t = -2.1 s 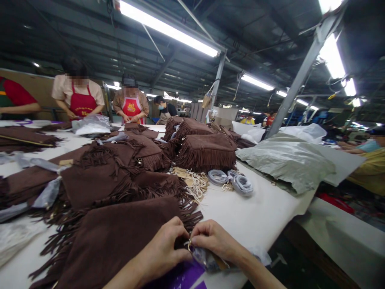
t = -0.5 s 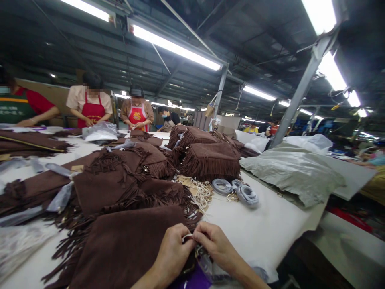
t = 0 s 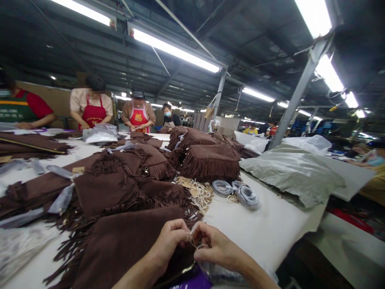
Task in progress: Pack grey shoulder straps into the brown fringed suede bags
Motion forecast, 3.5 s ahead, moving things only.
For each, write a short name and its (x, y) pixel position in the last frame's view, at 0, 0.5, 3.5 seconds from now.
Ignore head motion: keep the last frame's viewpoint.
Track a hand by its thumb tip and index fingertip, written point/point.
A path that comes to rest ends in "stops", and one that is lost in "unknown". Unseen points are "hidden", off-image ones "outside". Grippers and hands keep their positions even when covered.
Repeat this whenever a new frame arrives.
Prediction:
brown fringed suede bag: (132, 245) (135, 245) (145, 215)
left hand: (187, 239)/(186, 239) (185, 229)/(180, 230) unknown
right hand: (199, 256)/(195, 244) (212, 265)/(199, 250) outside

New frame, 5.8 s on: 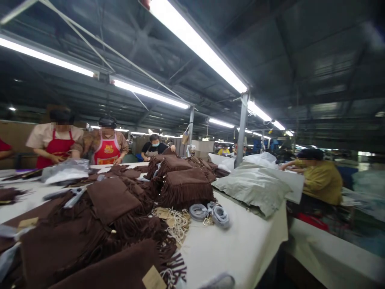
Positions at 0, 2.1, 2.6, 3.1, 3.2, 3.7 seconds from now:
brown fringed suede bag: (117, 271) (117, 271) (117, 271) (117, 271) (117, 271) outside

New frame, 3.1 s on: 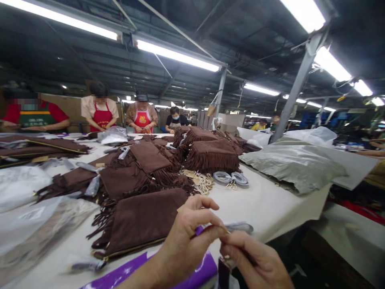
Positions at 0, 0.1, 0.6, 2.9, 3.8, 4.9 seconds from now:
brown fringed suede bag: (144, 221) (144, 221) (152, 212) (147, 209) (149, 211) (139, 204)
coiled grey shoulder strap with gold clasps: (225, 278) (220, 274) hidden (198, 244) hidden (183, 227)
left hand: (221, 226)/(227, 236) (206, 224)/(212, 218) (146, 215)/(148, 222) unknown
right hand: (222, 245)/(221, 255) (224, 229)/(223, 238) (184, 232)/(188, 239) (187, 214)/(189, 221) (186, 214)/(184, 217) (186, 207)/(183, 203)

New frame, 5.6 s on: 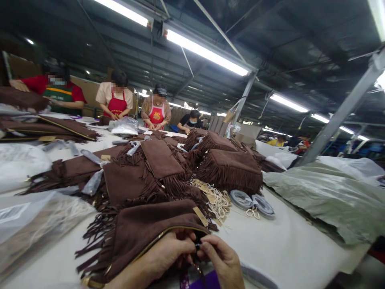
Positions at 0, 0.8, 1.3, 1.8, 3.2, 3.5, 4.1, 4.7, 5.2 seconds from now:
coiled grey shoulder strap with gold clasps: (202, 279) (203, 287) (202, 283) (201, 282) (200, 282) (200, 286) (201, 286) (199, 284) (194, 277)
left hand: (194, 249)/(195, 241) (196, 249)/(192, 238) (200, 250)/(194, 242) (197, 248)/(192, 244) (196, 246)/(193, 243) (195, 250)/(196, 248) (193, 250)/(200, 256) (197, 227)/(189, 244) (195, 244)/(199, 236)
right hand: (203, 244)/(201, 244) (200, 247)/(198, 257) (202, 246)/(199, 253) (201, 247)/(198, 256) (198, 249)/(195, 257) (199, 250)/(194, 255) (201, 249)/(198, 256) (198, 253)/(196, 262) (202, 250)/(200, 261)

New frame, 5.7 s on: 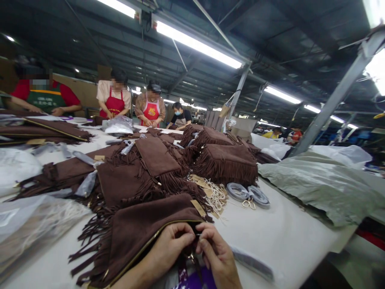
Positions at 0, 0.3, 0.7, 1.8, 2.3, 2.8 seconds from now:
coiled grey shoulder strap with gold clasps: (194, 271) (192, 267) (192, 269) (196, 274) (183, 268) (171, 262)
left hand: (196, 237)/(193, 244) (195, 237)/(193, 244) (193, 239)/(190, 245) (191, 236)/(191, 244) (157, 276)/(183, 237) (147, 232)/(149, 242)
right hand: (203, 238)/(200, 242) (201, 236)/(199, 242) (199, 238)/(197, 244) (206, 258)/(199, 246) unknown

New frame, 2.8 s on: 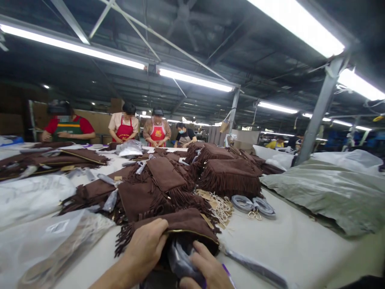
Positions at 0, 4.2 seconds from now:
brown fringed suede bag: (168, 231) (150, 235)
left hand: (164, 231)/(166, 240) (132, 247)/(146, 242)
right hand: (186, 275)/(183, 268) (220, 246)/(219, 251)

